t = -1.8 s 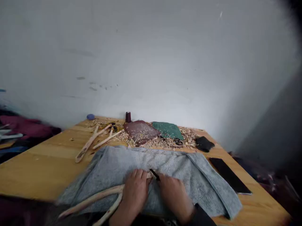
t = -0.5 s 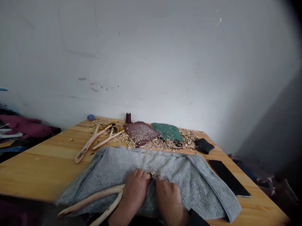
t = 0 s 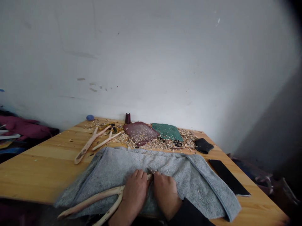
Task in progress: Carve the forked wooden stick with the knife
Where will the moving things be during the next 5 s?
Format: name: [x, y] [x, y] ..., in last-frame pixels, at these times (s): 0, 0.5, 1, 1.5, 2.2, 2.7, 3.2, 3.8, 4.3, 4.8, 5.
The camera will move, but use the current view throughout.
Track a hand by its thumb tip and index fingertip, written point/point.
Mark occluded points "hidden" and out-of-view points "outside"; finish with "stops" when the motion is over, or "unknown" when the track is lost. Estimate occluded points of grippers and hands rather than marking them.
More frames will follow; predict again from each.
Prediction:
black-bladed carving knife: [153, 175] [158, 177] [156, 177] [154, 177] [154, 178] [156, 178] [158, 177] [157, 179] [152, 175] [160, 180] [159, 180]
right hand: [161, 181]/[156, 182] [164, 183]/[163, 183] [163, 182]/[161, 183] [163, 181]/[158, 185] [163, 182]/[157, 185] [166, 186]/[161, 187] [164, 181]/[162, 183] [167, 186]/[162, 188] [161, 180]/[156, 185] [166, 187]/[165, 187] [165, 187]/[165, 187]

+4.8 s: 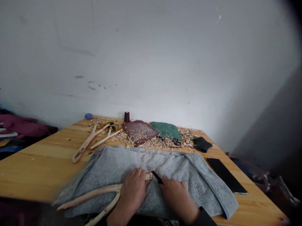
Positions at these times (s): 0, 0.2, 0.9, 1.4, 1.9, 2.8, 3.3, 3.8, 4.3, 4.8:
black-bladed carving knife: [158, 178] [158, 179] [152, 175] [157, 176] [157, 179] [151, 171] [152, 173] [153, 175] stops
right hand: [164, 185]/[164, 185] [163, 185]/[163, 185] [161, 180]/[156, 183] [163, 180]/[161, 181] [164, 184]/[162, 186] [159, 177]/[155, 180] unknown

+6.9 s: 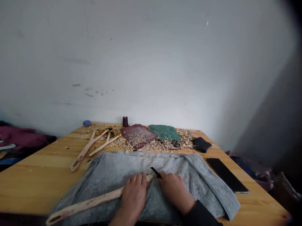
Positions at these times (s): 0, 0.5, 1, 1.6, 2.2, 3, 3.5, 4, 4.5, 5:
large forked wooden stick: [112, 195] [113, 194] [117, 186] [117, 184] [118, 181] [118, 192] stops
black-bladed carving knife: [158, 174] [157, 180] [153, 176] [154, 174] [156, 177] [153, 175] [147, 172] [152, 175] [156, 174] [156, 177]
left hand: [143, 183]/[144, 175] [145, 180]/[144, 181] [145, 177]/[144, 179] [146, 176]/[144, 178] [146, 175]/[143, 176] [145, 178]/[143, 178] [139, 180]/[143, 179] [142, 179]/[143, 179] [145, 180]/[144, 179] [145, 179]/[143, 179]
right hand: [161, 179]/[162, 180] [163, 185]/[162, 186] [162, 179]/[158, 183] [160, 177]/[159, 180] [162, 183]/[160, 185] [162, 183]/[158, 185] [156, 179]/[152, 181] [160, 182]/[156, 184] [160, 179]/[160, 180] [161, 181]/[160, 183]

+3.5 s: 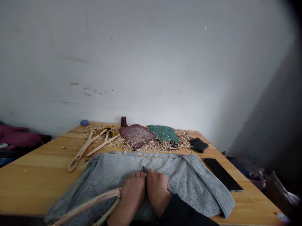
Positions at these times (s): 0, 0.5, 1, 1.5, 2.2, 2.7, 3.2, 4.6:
black-bladed carving knife: [146, 171] [151, 175] [154, 174] [155, 177] [150, 173] [157, 176] hidden [155, 177]
left hand: [138, 179]/[141, 179] [141, 179]/[142, 179] [143, 180]/[142, 178] [144, 179]/[142, 179] [142, 181]/[143, 181] [145, 181]/[143, 181] stops
right hand: [154, 178]/[150, 181] [159, 181]/[155, 184] [159, 178]/[158, 180] [159, 181]/[159, 183] [158, 179]/[155, 183] [161, 181]/[161, 182] unknown

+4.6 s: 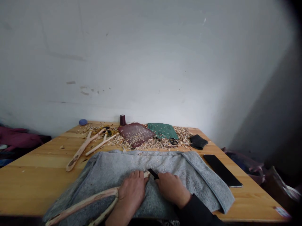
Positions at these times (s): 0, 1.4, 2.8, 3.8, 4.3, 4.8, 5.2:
black-bladed carving knife: [154, 175] [155, 172] [152, 175] [149, 173] [147, 171] [155, 173] [154, 175]
right hand: [159, 180]/[159, 181] [159, 177]/[158, 179] [163, 183]/[157, 182] [157, 182]/[153, 182] [155, 177]/[152, 179] [161, 178]/[161, 178] [161, 180]/[158, 182]

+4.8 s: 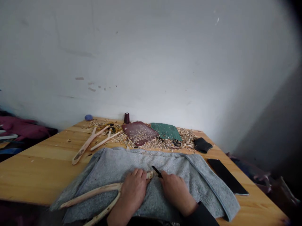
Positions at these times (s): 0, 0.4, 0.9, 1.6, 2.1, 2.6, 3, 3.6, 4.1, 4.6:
black-bladed carving knife: [158, 173] [157, 175] [155, 175] [152, 173] [154, 173] [157, 176] [157, 177] [154, 174] stops
right hand: [164, 178]/[163, 179] [163, 180]/[161, 182] [165, 181]/[160, 182] [159, 178]/[155, 180] [162, 179]/[158, 181] [167, 182]/[162, 182] [166, 183]/[161, 183] [162, 179]/[158, 182] [166, 182]/[160, 182] [162, 182]/[157, 184]

